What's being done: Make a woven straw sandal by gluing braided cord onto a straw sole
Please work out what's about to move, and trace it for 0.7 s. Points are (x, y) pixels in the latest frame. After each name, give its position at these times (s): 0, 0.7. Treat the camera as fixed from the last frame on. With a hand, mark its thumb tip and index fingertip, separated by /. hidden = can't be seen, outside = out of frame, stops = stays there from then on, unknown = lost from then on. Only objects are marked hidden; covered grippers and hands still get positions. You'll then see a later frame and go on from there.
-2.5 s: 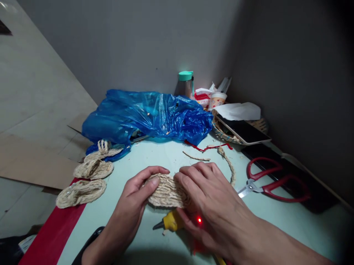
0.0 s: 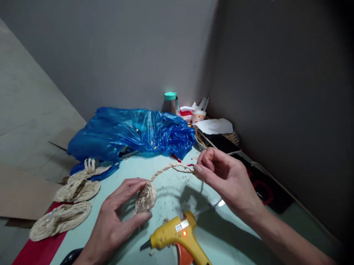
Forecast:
coiled straw sole with braided cord tail: (145, 199) (129, 194)
left hand: (149, 210)/(149, 185) (124, 189)/(133, 176)
right hand: (196, 166)/(214, 174) (180, 206)/(184, 213)

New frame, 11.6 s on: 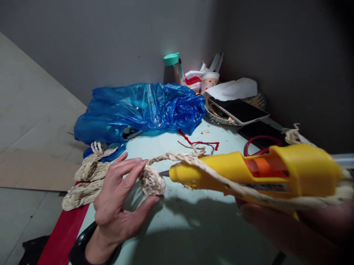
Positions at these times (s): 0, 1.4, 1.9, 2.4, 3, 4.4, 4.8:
coiled straw sole with braided cord tail: (152, 182) (147, 172) (137, 169) (147, 180) (153, 183) (162, 186) (162, 186)
yellow hot glue gun: hidden (226, 177) (199, 206) (189, 203) stops
left hand: (157, 189)/(149, 164) (147, 177)/(145, 157) (143, 172)/(133, 153) (150, 184)/(143, 163) (160, 187)/(155, 164) (162, 187)/(162, 182) (162, 187)/(164, 183)

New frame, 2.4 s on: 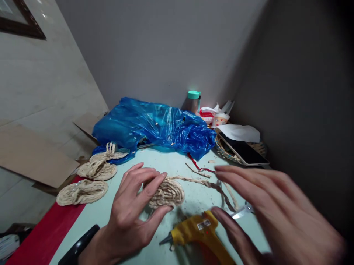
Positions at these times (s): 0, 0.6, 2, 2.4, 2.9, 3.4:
coiled straw sole with braided cord tail: (164, 194) (172, 198) (177, 203) (177, 204) (178, 204) (180, 207)
left hand: (163, 199)/(166, 177) (170, 204)/(175, 180) (171, 205)/(174, 199) (172, 205)/(177, 201) (173, 210)/(176, 203) (172, 210)/(178, 203)
right hand: (215, 202)/(209, 175) (207, 205)/(192, 187) (207, 203)/(198, 196) (205, 209)/(198, 199) (209, 205)/(199, 203) (214, 217)/(200, 207)

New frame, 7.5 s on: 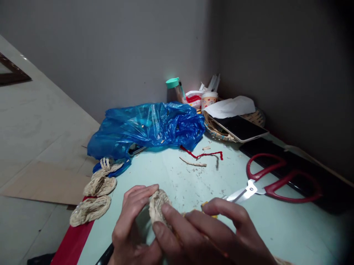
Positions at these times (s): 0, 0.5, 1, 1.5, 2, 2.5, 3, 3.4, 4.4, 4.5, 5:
coiled straw sole with braided cord tail: hidden (148, 205) (128, 203) (145, 223) (152, 232) (159, 205) (162, 214) (159, 205) (157, 200) (157, 198) (164, 200)

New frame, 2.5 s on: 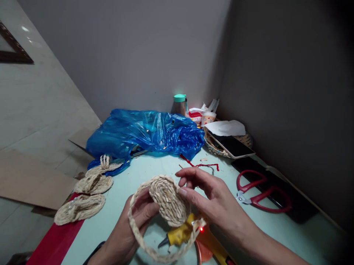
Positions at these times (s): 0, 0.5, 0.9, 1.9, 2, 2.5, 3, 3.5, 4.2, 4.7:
coiled straw sole with braided cord tail: (168, 201) (171, 209) (168, 202) (166, 197) (166, 196) (172, 198) (181, 212) (159, 231) (172, 226) (170, 228)
left hand: (163, 200)/(166, 186) (162, 206)/(163, 191) (159, 194)/(162, 187) (156, 193)/(157, 190) (156, 192)/(157, 188) (168, 199)/(173, 192) (148, 183)/(153, 179) (165, 219)/(167, 221) (158, 209)/(168, 204) (168, 205)/(167, 215)
right hand: (180, 188)/(175, 179) (180, 197)/(174, 204) (181, 194)/(171, 178) (187, 177)/(199, 197) (188, 175)/(192, 188) (178, 185)/(171, 185) (182, 194)/(181, 202) (174, 224)/(170, 235) (178, 209)/(178, 219) (177, 216)/(178, 225)

